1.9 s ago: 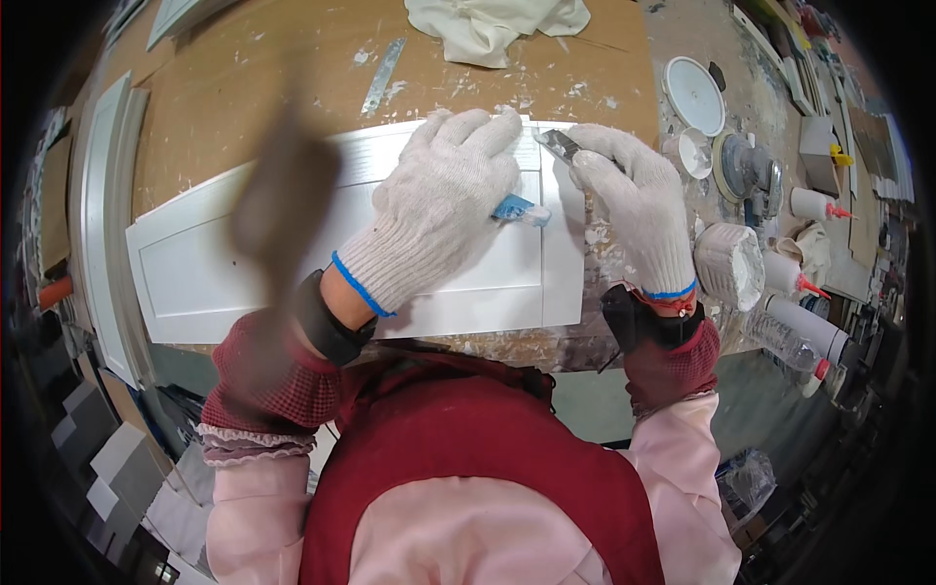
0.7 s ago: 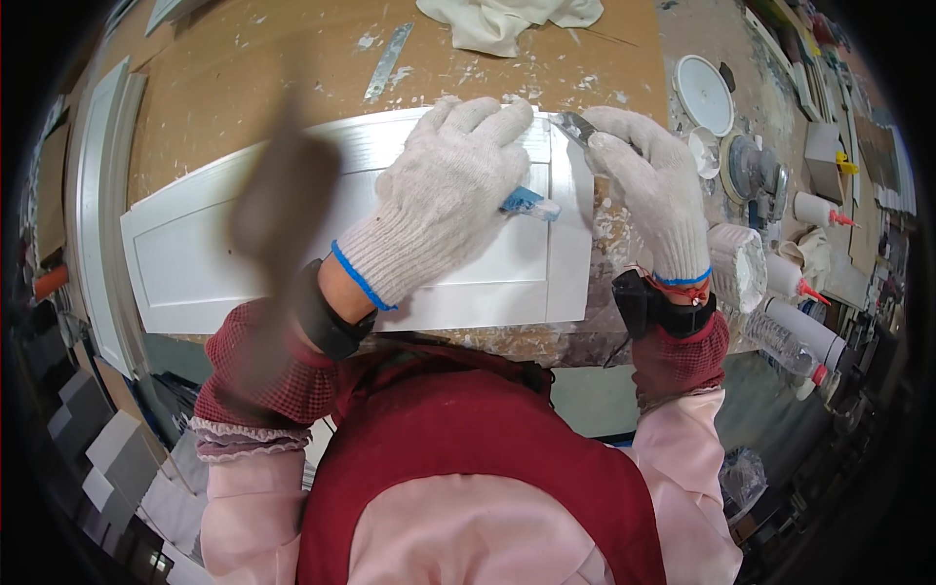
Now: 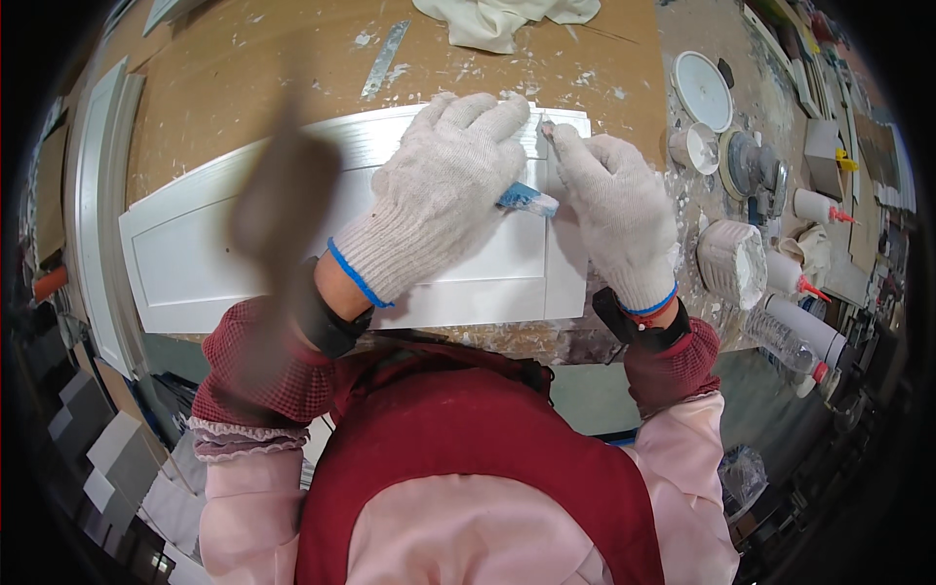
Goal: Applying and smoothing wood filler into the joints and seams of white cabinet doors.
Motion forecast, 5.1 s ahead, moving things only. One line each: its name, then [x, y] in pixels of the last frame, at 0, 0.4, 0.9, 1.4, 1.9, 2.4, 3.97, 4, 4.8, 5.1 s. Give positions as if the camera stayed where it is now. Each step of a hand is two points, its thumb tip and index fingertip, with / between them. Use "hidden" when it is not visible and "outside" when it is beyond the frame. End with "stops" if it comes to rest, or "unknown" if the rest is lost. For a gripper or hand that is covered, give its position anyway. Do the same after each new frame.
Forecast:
small metal scraper blade: [548, 133] [559, 140] [602, 148] [608, 169] [610, 191] [612, 189] [609, 142] stops
blue plastic scraper: [528, 200] [528, 199] [546, 198] [547, 219] [536, 213] [533, 219] stops
left hand: [496, 189]/[500, 167] [500, 189]/[503, 168] [509, 193]/[508, 167] [513, 193]/[518, 171] [501, 206]/[513, 172] [498, 208]/[510, 190] [501, 197]/[511, 181] stops
right hand: [569, 183]/[554, 138] [571, 182]/[564, 136] [609, 183]/[606, 151] [614, 202]/[615, 172] [614, 220]/[613, 187] [615, 217]/[612, 186] [619, 171]/[614, 139] stops

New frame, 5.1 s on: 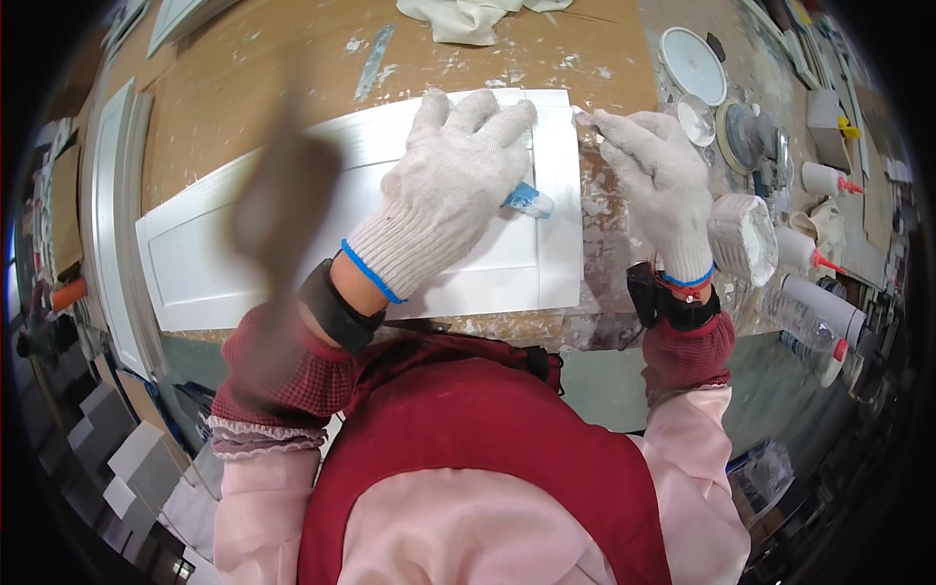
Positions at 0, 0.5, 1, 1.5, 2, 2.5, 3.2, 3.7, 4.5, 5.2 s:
small metal scraper blade: [586, 120] [599, 97] [588, 79] [595, 102] [602, 126] [588, 121] [603, 115] [597, 117] [587, 94] [553, 125]
right hand: [606, 149]/[600, 117] [608, 120]/[606, 88] [582, 102]/[583, 69] [576, 131]/[570, 86] [616, 147]/[611, 108] [605, 144]/[593, 103] [618, 126]/[602, 114] [615, 121]/[598, 123] [586, 121]/[570, 97] [579, 143]/[559, 105]

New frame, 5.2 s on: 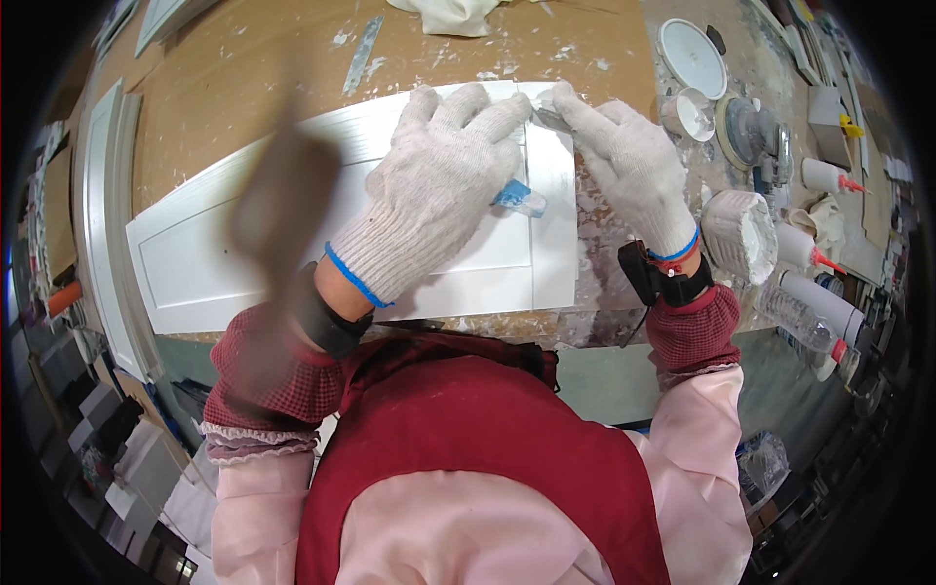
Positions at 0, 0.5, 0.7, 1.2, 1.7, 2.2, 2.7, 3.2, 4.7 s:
white cabinet door: [347, 208] [347, 208] [347, 208] [347, 208] [347, 208] [347, 208] [338, 191] [329, 186] [318, 176]
small metal scraper blade: [550, 118] [666, 105] [684, 150] [613, 239] hidden hidden hidden hidden [581, 131]
blue plastic scraper: [518, 199] [521, 196] [520, 194] [361, 269] [341, 334] [354, 346] [344, 349] [370, 337] [303, 285]
left hand: [484, 176]/[491, 157] [483, 177]/[494, 160] [485, 177]/[492, 165] [368, 265]/[360, 255] [368, 357]/[358, 337] [379, 370]/[373, 350] [363, 341]/[354, 329] [369, 319]/[363, 297] [328, 299]/[332, 292]
right hand: [577, 138]/[556, 98] [641, 129]/[618, 108] [658, 166]/[641, 148] [612, 258]/[619, 232] [624, 260]/[655, 221] [597, 273]/[613, 245] [549, 265]/[577, 269] [555, 264]/[574, 264] [601, 168]/[605, 158]

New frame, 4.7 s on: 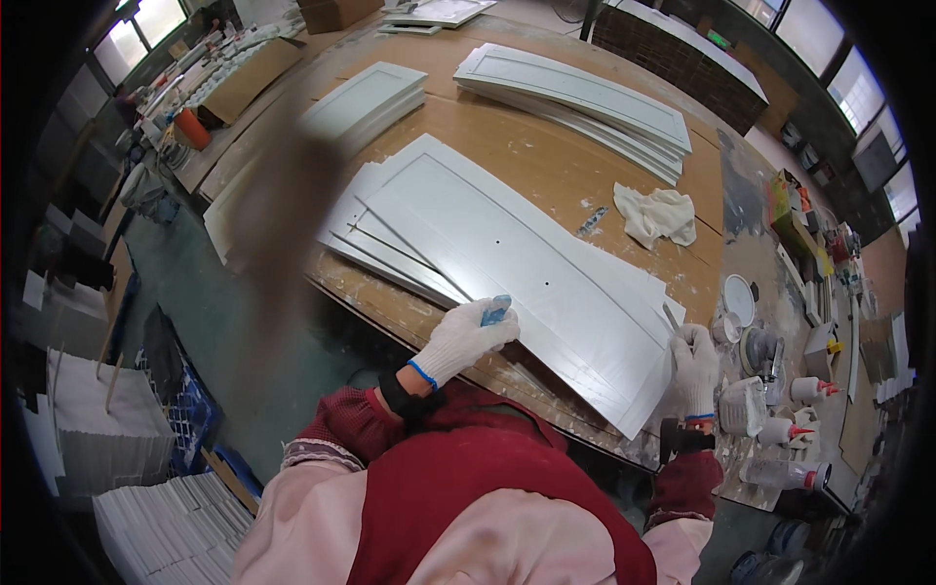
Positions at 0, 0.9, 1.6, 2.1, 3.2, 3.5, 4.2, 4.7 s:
white cabinet door: [519, 266] [514, 289] [501, 271] [494, 252] [471, 266] [479, 264] [485, 255] [485, 256]
small metal scraper blade: [671, 319] [435, 433] [649, 426] [702, 440] [745, 406] [740, 439] [731, 454] [734, 398]
blue plastic scraper: [496, 310] [393, 304] [565, 356] [577, 290] [512, 338] [528, 334] stops
left hand: [511, 328]/[506, 330] [408, 324]/[409, 321] [566, 357]/[565, 341] [583, 299]/[575, 287] [511, 332]/[524, 325] [530, 339]/[538, 326] [536, 330]/[541, 323] [537, 333]/[543, 323]
right hand: [674, 342]/[678, 338] [453, 453]/[459, 445] [654, 446]/[641, 430] [706, 452]/[702, 439] [747, 421]/[750, 409] [741, 447]/[735, 448] [729, 464]/[725, 457] [738, 408]/[739, 396]

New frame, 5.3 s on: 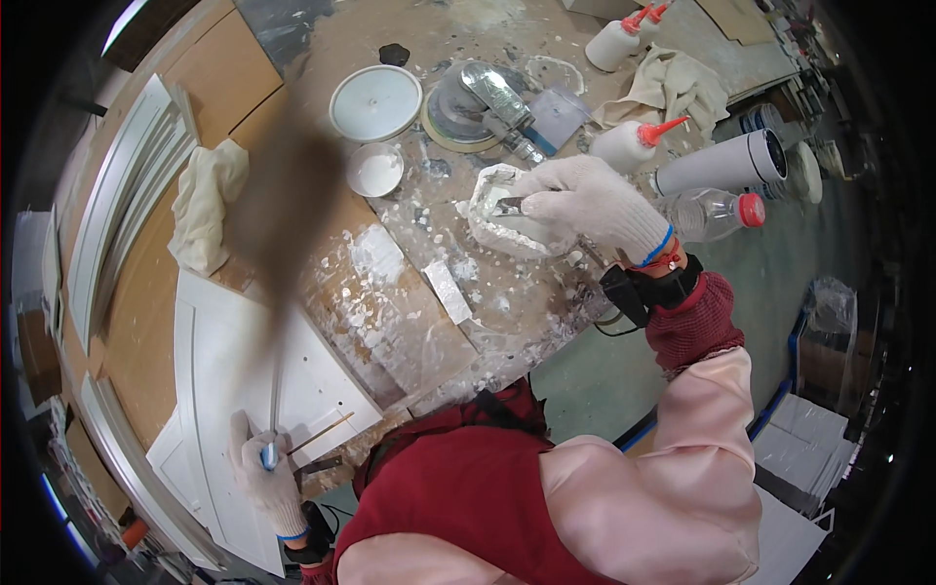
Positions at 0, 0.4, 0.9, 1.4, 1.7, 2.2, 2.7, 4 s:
white cabinet door: [227, 388] [227, 388] [228, 389] [226, 389] [227, 396] [227, 397] [226, 401] [240, 424]
small metal scraper blade: [509, 206] [495, 216] [493, 218] [504, 207] [515, 202] [514, 188] [521, 201] [565, 198]
blue plastic scraper: [269, 455] [270, 455] [270, 456] [270, 454] [273, 454] [276, 455] [278, 452] [290, 436]
left hand: [274, 444]/[265, 444] [273, 444]/[266, 445] [273, 444]/[266, 445] [273, 444]/[264, 446] [275, 444]/[267, 441] [275, 445]/[267, 441] [275, 443]/[267, 438] [305, 440]/[285, 430]
right hand: [528, 206]/[517, 200] [510, 219]/[503, 207] [508, 222]/[502, 210] [525, 209]/[518, 205] [537, 201]/[526, 200] [532, 208]/[531, 198] [541, 214]/[523, 188] [576, 227]/[564, 183]

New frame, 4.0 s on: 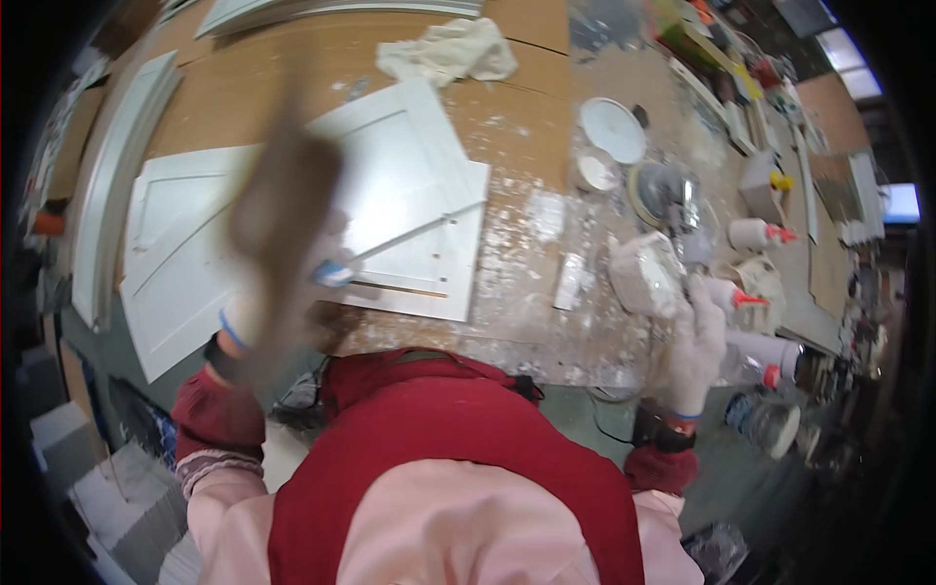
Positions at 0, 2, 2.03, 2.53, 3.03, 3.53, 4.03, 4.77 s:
small metal scraper blade: [684, 288] [464, 242] [465, 243] [471, 251] [461, 243] [467, 242] [472, 244] [460, 246]
blue plastic scraper: [332, 273] [350, 290] stops
left hand: [339, 290]/[338, 263] [364, 278]/[354, 266] stops
right hand: [677, 309]/[690, 279] [473, 268]/[473, 245] [468, 265]/[476, 251] [488, 273]/[474, 244] [484, 269]/[457, 228] [488, 269]/[467, 230] [492, 277]/[468, 233] [488, 272]/[458, 233]

